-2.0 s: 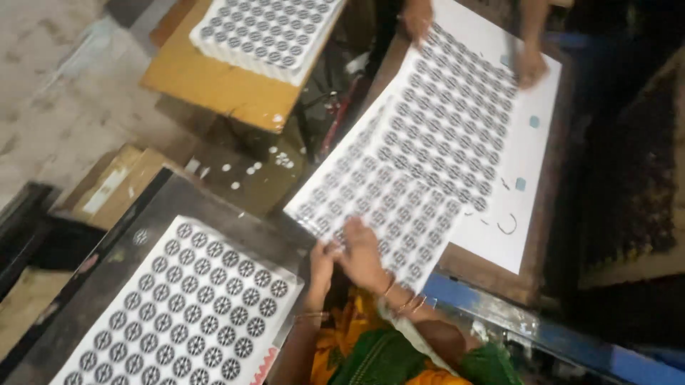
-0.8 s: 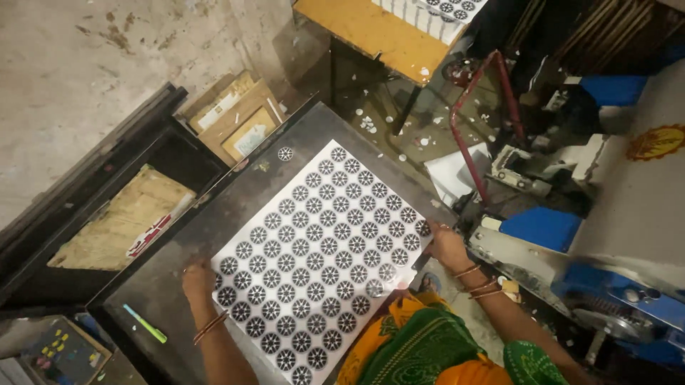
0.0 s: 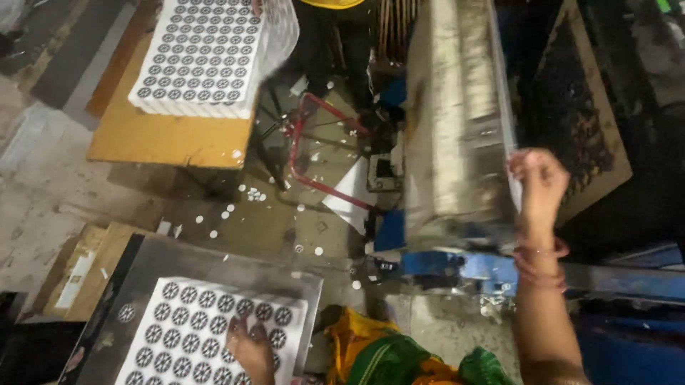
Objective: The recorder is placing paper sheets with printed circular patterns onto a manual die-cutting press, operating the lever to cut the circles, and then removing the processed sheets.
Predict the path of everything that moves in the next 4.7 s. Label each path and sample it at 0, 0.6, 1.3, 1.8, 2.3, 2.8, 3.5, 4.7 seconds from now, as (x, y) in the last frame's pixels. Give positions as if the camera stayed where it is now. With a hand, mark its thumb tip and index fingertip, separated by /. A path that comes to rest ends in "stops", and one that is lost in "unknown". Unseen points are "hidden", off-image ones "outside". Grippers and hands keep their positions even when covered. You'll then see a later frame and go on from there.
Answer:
white sheet with printed black circles: hidden (312, 221) outside outside (205, 376) (205, 376) hidden hidden
white sheet with printed black circles: hidden (389, 119) hidden hidden hidden (456, 138) outside outside
left hand: (258, 322)/(245, 314) (290, 283)/(293, 276) outside outside (231, 349)/(212, 348) (311, 283)/(316, 275) outside (234, 342)/(215, 337)
right hand: (527, 153)/(514, 162) (303, 303)/(298, 274) (296, 358)/(260, 324) (327, 323)/(308, 290) (409, 227)/(409, 233) (409, 173)/(418, 168) (285, 361)/(273, 341) (399, 246)/(400, 250)

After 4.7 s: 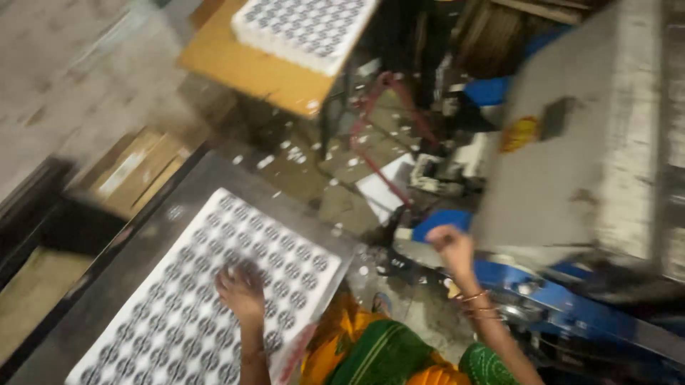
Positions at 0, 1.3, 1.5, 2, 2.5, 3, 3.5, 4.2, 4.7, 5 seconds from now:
white sheet with printed black circles: hidden (221, 322) (224, 330) (233, 305) (229, 294) (237, 298) (232, 300) (246, 301) (237, 301) (236, 293)
left hand: (253, 273)/(238, 263) (139, 377)/outside (124, 384)/outside (117, 339)/(114, 336) (106, 341)/(101, 347) (113, 364)/(106, 374) (105, 381)/outside outside outside (124, 331)/(103, 343)
right hand: (433, 233)/(433, 237) (303, 297)/(295, 279) (317, 304)/(311, 277) (347, 274)/(340, 238) (348, 270)/(340, 237) (315, 249)/(323, 237) (318, 248)/(325, 237) (322, 250)/(326, 239) (319, 249)/(327, 239) (388, 239)/(387, 225)

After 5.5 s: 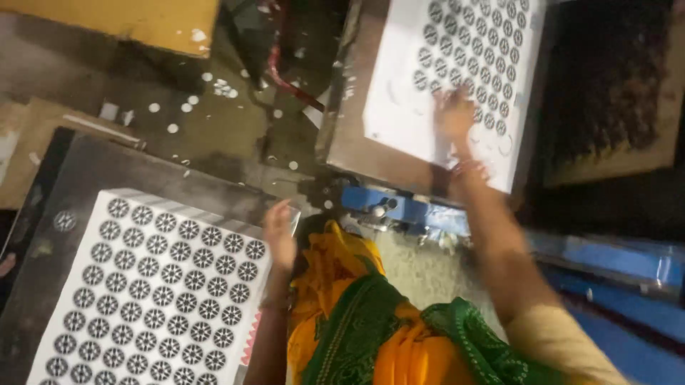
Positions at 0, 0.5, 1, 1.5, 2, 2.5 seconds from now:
white sheet with printed black circles: (471, 53) (227, 192) (116, 347) (146, 305) (137, 313) (137, 313)
white sheet with printed black circles: hidden (430, 57) hidden hidden hidden (487, 82)
left hand: (285, 210)/(286, 202) (184, 262)/(190, 265) outside (60, 344)/(66, 351) (226, 241)/(215, 230) (326, 191)/(320, 178)
right hand: (440, 98)/(466, 87) (284, 245)/(276, 224) (265, 279)/(240, 240) (302, 233)/(295, 200) (483, 162)/(465, 161) (439, 88)/(461, 75)

